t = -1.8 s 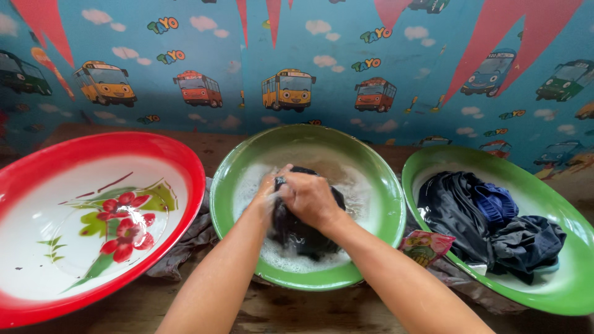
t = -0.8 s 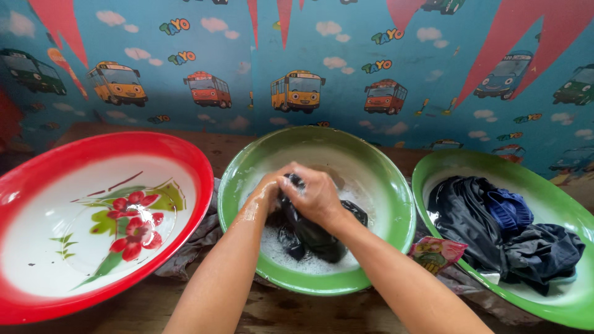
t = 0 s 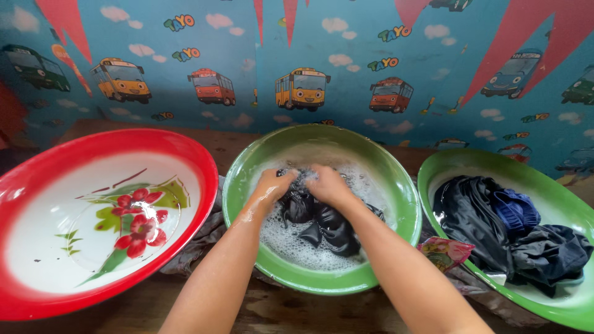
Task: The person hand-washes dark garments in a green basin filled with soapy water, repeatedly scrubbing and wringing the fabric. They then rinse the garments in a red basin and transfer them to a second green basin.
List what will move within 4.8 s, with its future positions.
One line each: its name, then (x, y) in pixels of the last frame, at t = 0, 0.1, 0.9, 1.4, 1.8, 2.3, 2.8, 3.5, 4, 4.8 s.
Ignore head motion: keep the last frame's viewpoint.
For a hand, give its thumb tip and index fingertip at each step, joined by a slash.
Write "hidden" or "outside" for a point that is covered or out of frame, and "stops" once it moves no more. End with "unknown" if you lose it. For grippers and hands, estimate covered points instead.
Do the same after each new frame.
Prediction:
wet black garment: (320, 215) (313, 216) (319, 222) (321, 226) (321, 213) (325, 217) (328, 219) (319, 210) (340, 209) (321, 201)
left hand: (295, 173)/(290, 176) (292, 162)/(298, 171) (302, 199)/(298, 189) (297, 163)/(302, 176) (314, 165)/(323, 170) (299, 204)/(298, 186) (304, 166)/(310, 172) (305, 172)/(302, 167) (295, 173)/(305, 183) (299, 166)/(308, 175)
right hand: (307, 182)/(305, 169) (304, 175)/(309, 169) (312, 193)/(313, 177) (300, 168)/(304, 170) (319, 152)/(317, 163) (318, 183)/(327, 179) (294, 173)/(304, 179) (317, 167)/(317, 171) (287, 180)/(292, 196) (333, 147)/(337, 147)

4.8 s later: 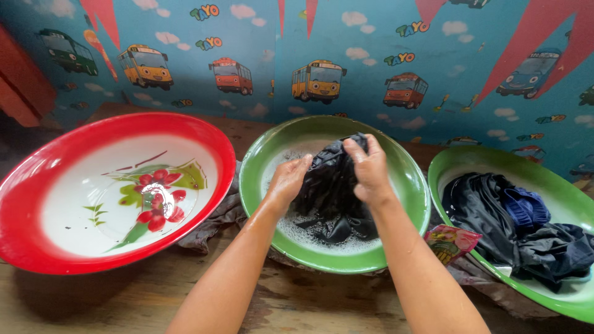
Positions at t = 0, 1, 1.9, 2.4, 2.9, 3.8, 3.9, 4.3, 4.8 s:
wet black garment: (331, 190) (333, 210) (331, 195) (335, 212) (338, 201) (335, 205) (333, 208) (336, 199) (328, 190)
left hand: (311, 155)/(319, 165) (312, 195)/(308, 187) (316, 151)/(310, 169) (308, 156)/(321, 166) (313, 137)/(321, 143) (309, 159)/(319, 176) (314, 163)/(321, 176) (317, 148)/(334, 155) (319, 147)/(321, 153)
right hand: (345, 137)/(349, 138) (317, 182)/(316, 167) (332, 157)/(329, 158) (307, 149)/(316, 156) (315, 168)/(322, 147) (314, 149)/(321, 156) (321, 149)/(332, 151) (333, 154)/(331, 145) (337, 160)/(356, 167)

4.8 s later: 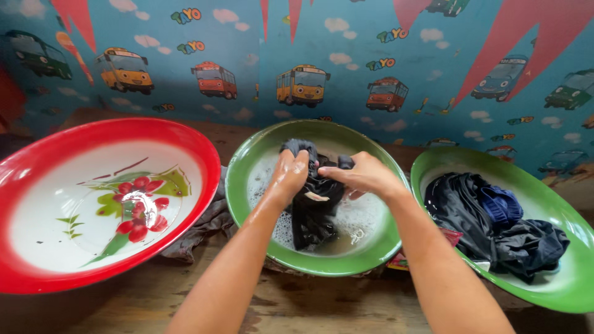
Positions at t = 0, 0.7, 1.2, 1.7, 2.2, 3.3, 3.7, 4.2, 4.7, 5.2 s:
wet black garment: (314, 197) (337, 208) (320, 209) (324, 220) (327, 206) (330, 218) (322, 219) (342, 206) (332, 205) (323, 222)
left hand: (304, 154)/(307, 160) (340, 174)/(343, 172) (305, 160)/(311, 166) (295, 149)/(319, 155) (330, 176)/(331, 172) (302, 157)/(321, 160) (300, 163)/(317, 169) (279, 159)/(299, 168) (312, 181)/(297, 163) (281, 195)/(285, 174)
right hand: (323, 166)/(341, 173) (331, 162)/(330, 148) (316, 151)/(321, 157) (302, 184)/(304, 176) (304, 166)/(309, 149) (309, 171)/(306, 163) (310, 159)/(316, 168) (293, 197)/(298, 191) (331, 169)/(335, 160) (309, 193)/(301, 175)

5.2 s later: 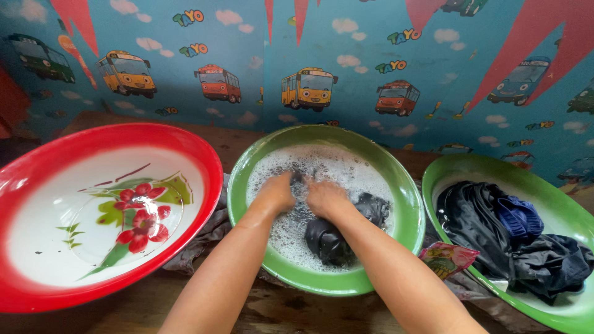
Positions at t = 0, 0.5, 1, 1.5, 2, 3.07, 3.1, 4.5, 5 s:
wet black garment: (329, 227) (340, 210) (325, 216) (331, 213) (340, 221) (333, 211) (334, 212) (328, 206) (324, 199)
left hand: (286, 199)/(291, 176) (297, 161)/(302, 170) (295, 157)/(304, 167) (311, 167)/(299, 160) (322, 193)/(321, 186) (304, 179)/(313, 152) (309, 180)/(320, 151) (329, 174)/(322, 175) (302, 159)/(315, 172)
right hand: (316, 197)/(307, 178) (297, 178)/(296, 165) (305, 166)/(309, 153) (320, 162)/(321, 154) (313, 147)/(318, 158) (339, 195)/(335, 159) (334, 201)/(324, 159) (333, 176)/(330, 162) (302, 186)/(315, 190)

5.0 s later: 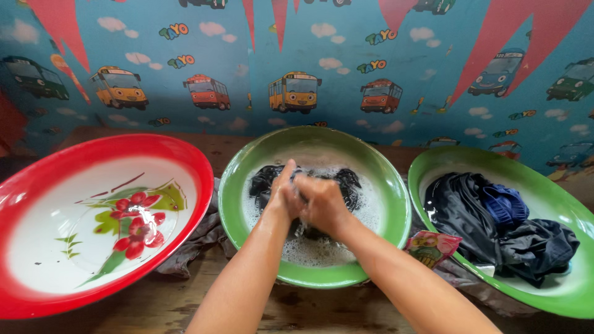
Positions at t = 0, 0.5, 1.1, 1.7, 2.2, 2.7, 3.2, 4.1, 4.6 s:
wet black garment: (311, 199) (314, 196) (314, 198) (311, 199) (317, 201) (316, 203) (310, 213) (304, 204) (301, 200)
left hand: (289, 162)/(302, 174) (309, 154)/(319, 171) (305, 153)/(304, 150) (303, 168)/(300, 159) (319, 183)/(294, 178) (304, 175)/(304, 169) (305, 165)/(309, 178) (312, 177)/(322, 188) (316, 177)/(327, 186)
right hand: (287, 188)/(300, 191) (333, 144)/(325, 151) (327, 176)/(327, 150) (323, 185)/(318, 171) (330, 165)/(333, 164) (327, 176)/(320, 169) (309, 177)/(313, 185) (306, 172)/(309, 178) (302, 173)/(314, 186)

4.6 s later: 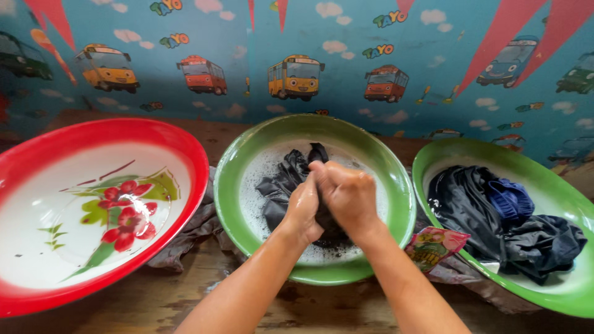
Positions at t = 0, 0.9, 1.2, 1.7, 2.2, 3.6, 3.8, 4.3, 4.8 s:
wet black garment: (306, 195) (322, 214) (318, 191) (322, 194) (315, 188) (317, 190) (321, 200) (333, 195) (317, 191)
left hand: (322, 171)/(334, 181) (339, 217)/(328, 207) (300, 226)/(300, 212) (316, 209)/(308, 213) (323, 168)/(336, 177) (324, 167)/(327, 184) (321, 162)/(336, 174) (305, 160)/(326, 171) (312, 166)/(329, 178)
right hand: (310, 167)/(321, 181) (331, 189)/(343, 195) (332, 235)/(322, 209) (325, 226)/(325, 207) (315, 170)/(321, 177) (312, 178)/(318, 182) (322, 164)/(329, 164) (289, 195)/(297, 200) (308, 179)/(312, 180)

